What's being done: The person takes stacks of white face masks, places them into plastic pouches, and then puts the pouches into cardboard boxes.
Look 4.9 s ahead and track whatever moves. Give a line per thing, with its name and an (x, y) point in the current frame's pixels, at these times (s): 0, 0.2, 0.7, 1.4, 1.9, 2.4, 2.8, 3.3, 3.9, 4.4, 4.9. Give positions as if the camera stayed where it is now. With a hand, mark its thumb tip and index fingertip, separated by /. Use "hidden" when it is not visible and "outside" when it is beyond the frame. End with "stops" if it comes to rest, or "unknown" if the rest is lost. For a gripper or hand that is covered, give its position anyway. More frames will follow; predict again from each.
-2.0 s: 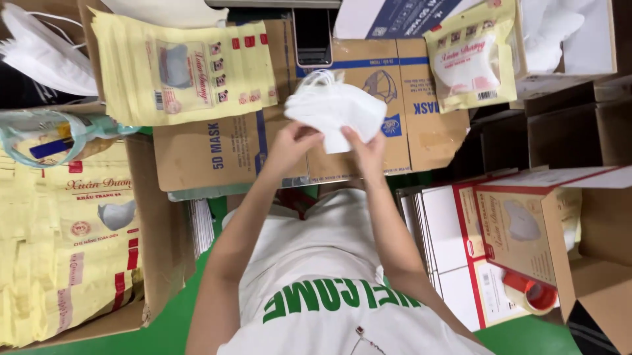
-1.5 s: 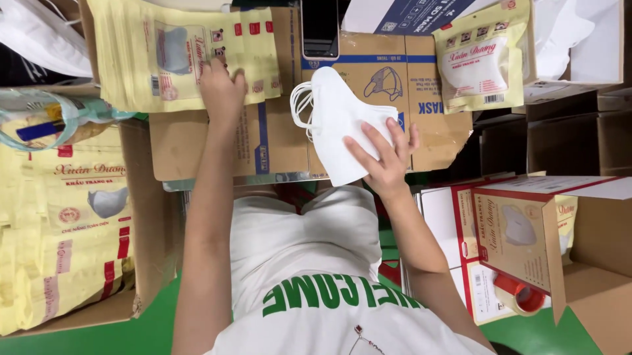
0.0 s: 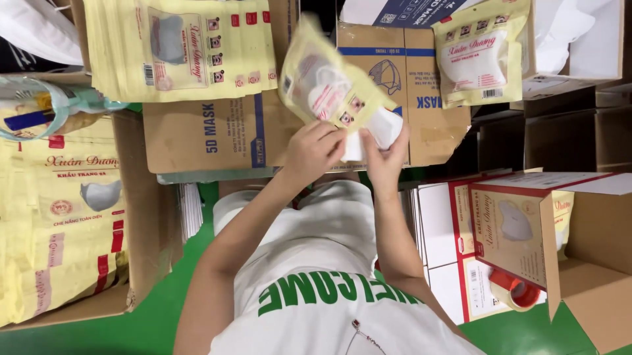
stack of white face masks: (357, 113) (372, 146) (326, 163) hidden hidden hidden hidden hidden hidden hidden hidden
yellow plastic mask pouch: (329, 84) (340, 126) (312, 155) (315, 150) (325, 154) (447, 67) (470, 70) stops
left hand: (335, 134)/(334, 128) (340, 136)/(339, 99) (340, 151)/(328, 138) (328, 120)/(329, 118) (347, 139)/(337, 133) (327, 124)/(313, 96) (327, 141)/(323, 120) (327, 145)/(326, 126) stops
right hand: (368, 132)/(386, 116) (375, 146)/(388, 128) (358, 161)/(357, 142) (360, 146)/(360, 142) (353, 150)/(354, 145) (447, 86)/(472, 39) (376, 107)/(386, 77) (345, 126)/(344, 119) (345, 128)/(345, 123) stops

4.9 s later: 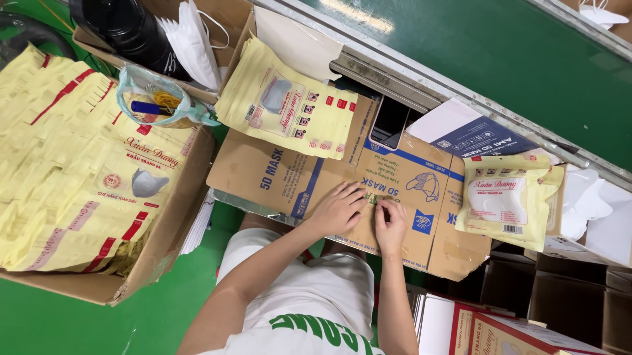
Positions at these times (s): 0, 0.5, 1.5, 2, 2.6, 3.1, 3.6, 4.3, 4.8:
stack of white face masks: hidden hidden outside outside (381, 197) (376, 193) (388, 196) (387, 201) (379, 195)
yellow plastic mask pouch: (289, 106) (289, 106) (289, 106) (289, 106) (289, 106) (289, 106) (289, 106) (276, 96) (268, 102)
left hand: (359, 215)/(365, 200) (359, 214)/(365, 200) outside (388, 21)/(398, 10) (366, 220)/(380, 161) (359, 205)/(362, 172) (342, 175)/(339, 155) (312, 116)/(306, 114) (296, 123)/(288, 110)
right hand: (379, 207)/(381, 203) (379, 206)/(380, 202) (381, 205)/(382, 202) (387, 203)/(392, 196) (375, 219)/(409, 192) (364, 208)/(394, 186) (388, 212)/(397, 203) (388, 215)/(396, 206) (384, 215)/(391, 208)

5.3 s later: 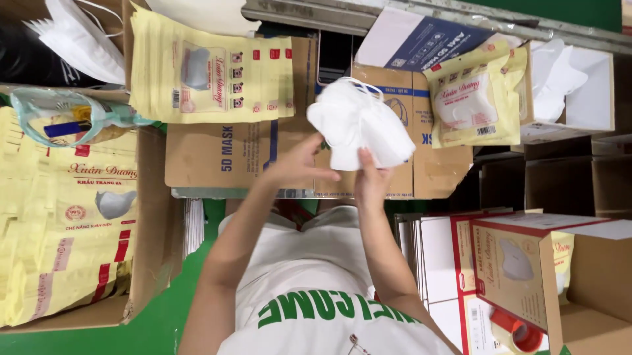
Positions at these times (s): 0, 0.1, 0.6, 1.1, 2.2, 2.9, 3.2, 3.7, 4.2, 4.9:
stack of white face masks: (360, 126) (345, 127) (342, 144) (346, 154) (317, 159) (325, 161) (383, 174) (333, 146) (356, 160) (379, 132)
single white face mask: hidden hidden hidden (385, 147) (631, 81) (588, 74) (431, 119) (483, 122) hidden hidden
left hand: (336, 171)/(330, 131) (342, 159)/(334, 134) (336, 165)/(334, 145) (340, 176)/(336, 155) (314, 176)/(315, 167) (316, 175)/(318, 163) (367, 168)/(375, 158) (322, 173)/(326, 144) (341, 176)/(338, 142) (306, 138)/(294, 118)
right hand: (363, 152)/(375, 135) (352, 152)/(365, 131) (373, 147)/(379, 125) (410, 126)/(409, 124) (615, 109)/outside (599, 117)/(606, 123) (437, 162)/(443, 166) (503, 136)/(513, 141) (358, 192)/(385, 139) (386, 147)/(380, 133)

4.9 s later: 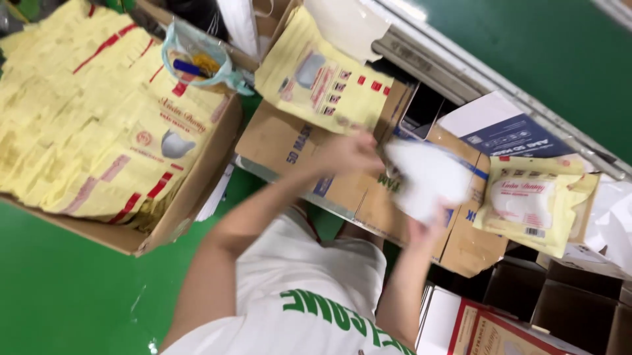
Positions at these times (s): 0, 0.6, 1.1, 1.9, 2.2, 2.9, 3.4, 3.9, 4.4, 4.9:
stack of white face masks: (428, 179) (389, 189) (389, 192) (407, 176) (394, 192) (390, 179) (417, 181) (410, 188) (416, 193) (402, 187)
bunch of spare white masks: (239, 22) (255, 8) (255, 1) (256, 8) stops
left hand: (371, 153)/(368, 132) (241, 18)/outside outside (384, 188)/(385, 173) (375, 194)/(389, 155) (382, 195)/(381, 156) (378, 133)/(380, 117) (354, 105)/(347, 98) (347, 98)/(342, 96) (339, 103)/(330, 96)
right hand: (428, 195)/(426, 181) (403, 203)/(400, 196) (402, 205)/(399, 198) (410, 199)/(430, 184) (384, 204)/(422, 174) (379, 198)/(416, 172) (427, 200)/(438, 193) (417, 201)/(428, 192) (422, 207)/(432, 200) (410, 201)/(419, 193)

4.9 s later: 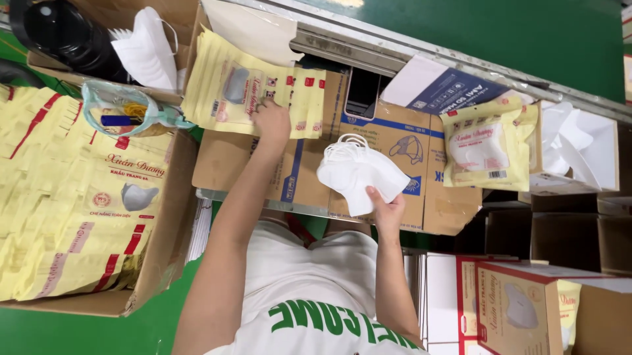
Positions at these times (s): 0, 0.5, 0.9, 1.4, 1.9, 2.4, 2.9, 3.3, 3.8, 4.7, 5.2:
stack of white face masks: (361, 176) (360, 174) (369, 175) (388, 164) (395, 183) (386, 195) (369, 186) (352, 201) (325, 201) hidden hidden
yellow plastic mask pouch: (251, 94) (311, 130) (366, 122) (370, 127) (398, 128) (369, 165) (327, 178) (333, 199) (338, 187) (336, 198) (331, 201)
left hand: (280, 112)/(270, 108) (336, 160)/(337, 152) (340, 149)/(341, 139) (369, 196)/(373, 184) (373, 143)/(368, 105) (366, 196)/(372, 135) (351, 189)/(341, 174) (351, 197)/(342, 183) (342, 158)/(341, 161) (343, 184)/(342, 178) (330, 181)/(330, 177)
right hand: (373, 188)/(380, 177) (365, 183)/(372, 174) (380, 185)/(393, 171) (399, 176)/(420, 168) (403, 188)/(431, 187) (401, 188)/(417, 175) (387, 203)/(389, 177) (369, 208)/(365, 193) (376, 199)/(377, 183) (356, 196)/(359, 195) (362, 202)/(363, 197)

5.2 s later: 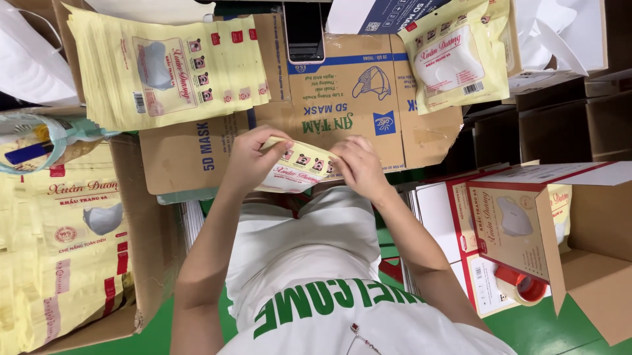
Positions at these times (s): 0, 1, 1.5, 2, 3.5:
yellow plastic mask pouch: (296, 168) (439, 67) stops
left hand: (290, 146)/(290, 142) (264, 82)/(252, 54) unknown
right hand: (333, 158)/(332, 153) (447, 73)/(462, 42) (311, 141)/(310, 126) (324, 142)/(324, 131) (320, 159)/(349, 111)

